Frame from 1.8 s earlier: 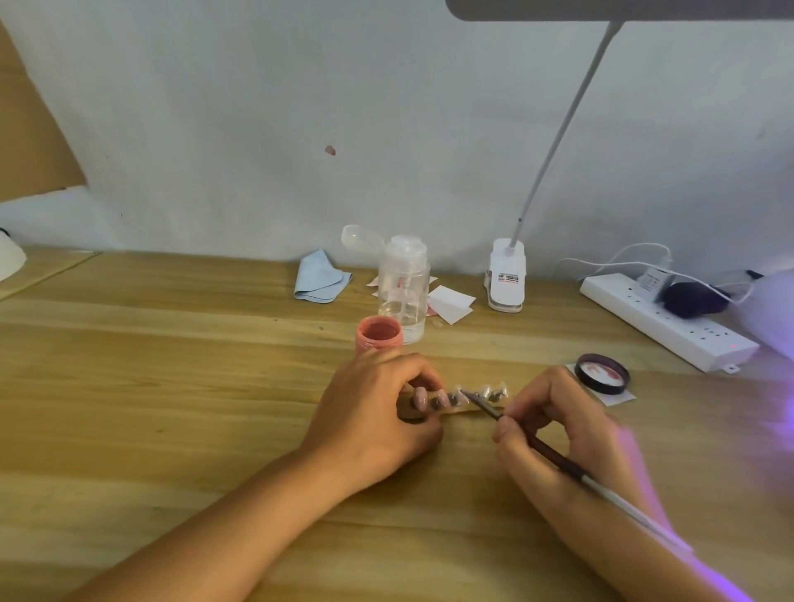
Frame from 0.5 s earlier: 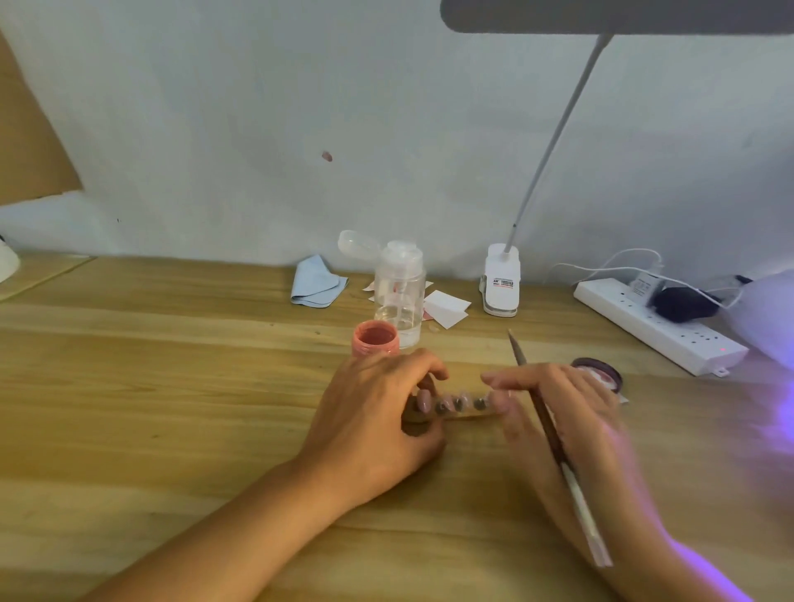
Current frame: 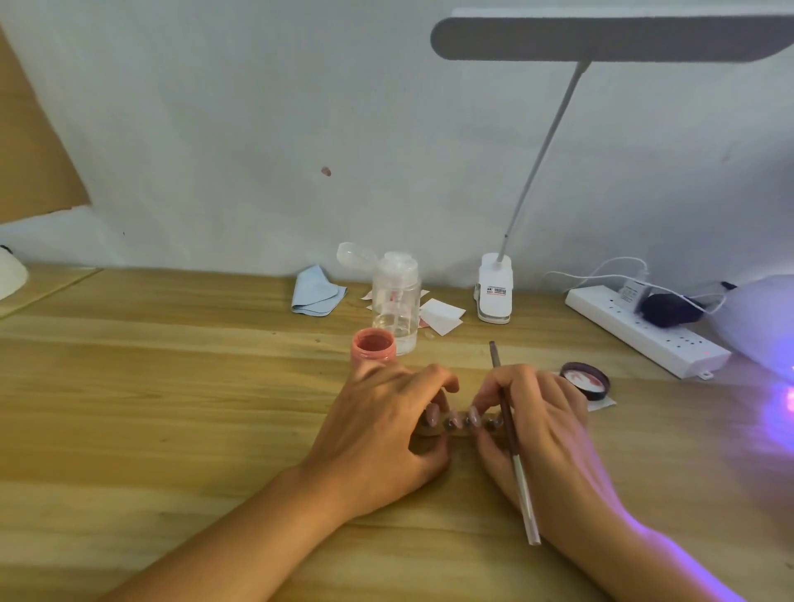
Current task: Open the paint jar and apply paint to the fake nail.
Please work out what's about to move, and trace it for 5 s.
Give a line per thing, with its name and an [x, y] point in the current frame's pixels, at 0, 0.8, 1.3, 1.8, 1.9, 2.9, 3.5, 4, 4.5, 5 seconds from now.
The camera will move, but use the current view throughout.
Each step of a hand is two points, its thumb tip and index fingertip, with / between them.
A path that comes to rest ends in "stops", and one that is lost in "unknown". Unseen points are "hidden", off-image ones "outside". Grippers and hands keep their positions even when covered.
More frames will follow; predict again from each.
thin nail brush: [512, 444] [440, 309] [474, 331] [516, 461] [519, 465] [540, 487] [525, 457] [553, 466] [525, 450] [548, 445]
wooden stand with fake nails: [464, 426] [425, 418] [419, 410] stops
left hand: [447, 441]/[459, 392] [397, 443]/[385, 414] [397, 421]/[388, 398] [404, 423]/[406, 402] [404, 421]/[407, 402] [405, 421]/[404, 402] [404, 425]/[405, 405] [404, 425]/[402, 404] [402, 428]/[403, 400] [401, 421]/[405, 403]
right hand: [480, 439]/[482, 405] [402, 313]/[413, 317] [434, 318]/[438, 315] [458, 434]/[461, 427] [463, 437]/[465, 434] [485, 444]/[480, 441] [461, 431]/[469, 428] [482, 434]/[486, 436] [461, 430]/[473, 429] [474, 421]/[485, 423]

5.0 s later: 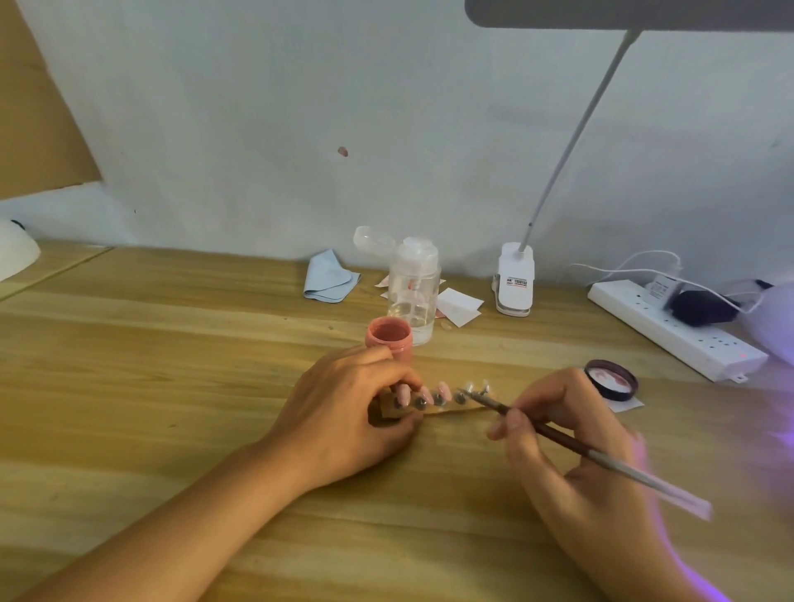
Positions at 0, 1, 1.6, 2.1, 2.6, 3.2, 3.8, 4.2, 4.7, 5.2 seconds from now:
thin nail brush: [583, 451] [565, 467] [533, 458] [556, 457] [451, 289] [592, 408] [574, 453] [565, 447] [575, 440] [583, 439]
right hand: [501, 421]/[513, 423] [485, 438]/[489, 438] [462, 431]/[467, 423] [475, 428]/[482, 432] [416, 299]/[414, 308] [507, 399]/[520, 397] [495, 424]/[512, 434] [492, 426]/[510, 425] [505, 420]/[521, 422] [507, 418]/[525, 425]

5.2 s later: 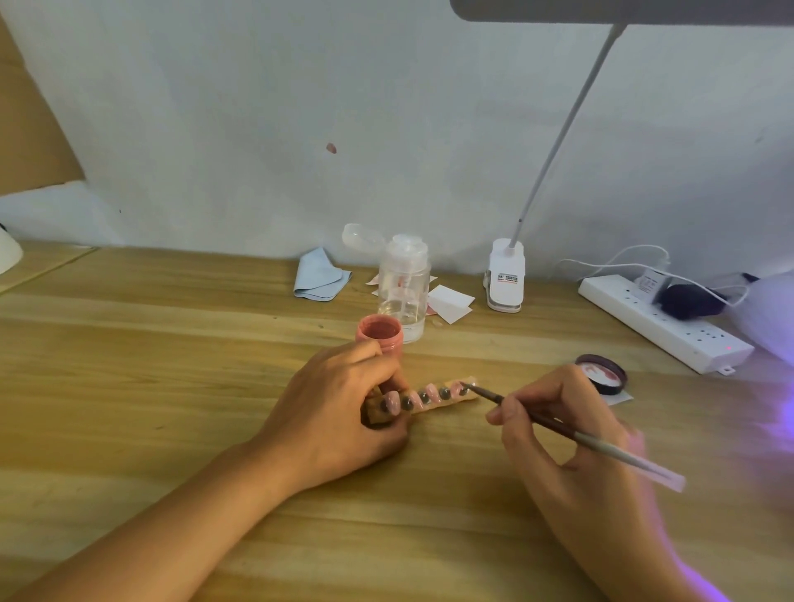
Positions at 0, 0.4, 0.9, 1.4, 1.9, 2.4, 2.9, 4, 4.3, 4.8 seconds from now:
thin nail brush: [572, 433] [567, 445] [562, 453] [542, 446] [547, 470] [601, 448] [589, 435] [610, 419] [579, 384] [418, 296]
right hand: [497, 414]/[514, 421] [490, 421]/[508, 432] [486, 429]/[494, 421] [475, 424]/[486, 422] [474, 441]/[476, 439] [522, 420]/[529, 425] [513, 412]/[528, 415] [530, 395]/[546, 408] [504, 359]/[517, 356] [392, 309]/[397, 315]

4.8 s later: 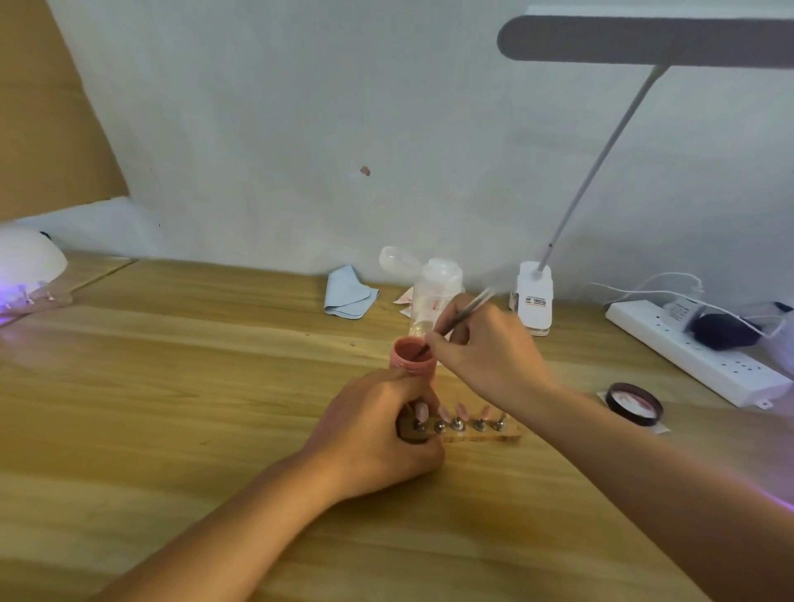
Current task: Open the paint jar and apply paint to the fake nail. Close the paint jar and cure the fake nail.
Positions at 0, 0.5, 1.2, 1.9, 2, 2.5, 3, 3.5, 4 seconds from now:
thin nail brush: [455, 321] [659, 435] [645, 436] [684, 412] [685, 417] [740, 389] [513, 312] [534, 325] [573, 325]
wooden stand with fake nails: [459, 429] [462, 427] [461, 425] [477, 431] [485, 429] [499, 430] stops
pink paint jar: [413, 359] [413, 359] [413, 359] [413, 359] [413, 359] [413, 359] [420, 367] [441, 385] [386, 358]
black jar lid: [634, 403] [634, 403] [634, 403] [634, 403] [643, 406] [663, 377] [486, 346] [480, 369] [391, 335]
left hand: [436, 444]/[436, 420] [439, 441]/[445, 423] [440, 440]/[444, 421] [461, 446]/[457, 387] [473, 442]/[465, 377] [423, 377]/[376, 321] [443, 394]/[407, 349] [465, 420]/[443, 348] [397, 372]/[371, 342]
right hand: [428, 332]/[435, 339] [581, 412]/[589, 419] [567, 418]/[577, 426] [623, 414]/[655, 395] [613, 421]/[660, 403] [633, 401]/[705, 357] [469, 364]/[491, 297] [461, 369]/[466, 325] [557, 319]/[555, 303]

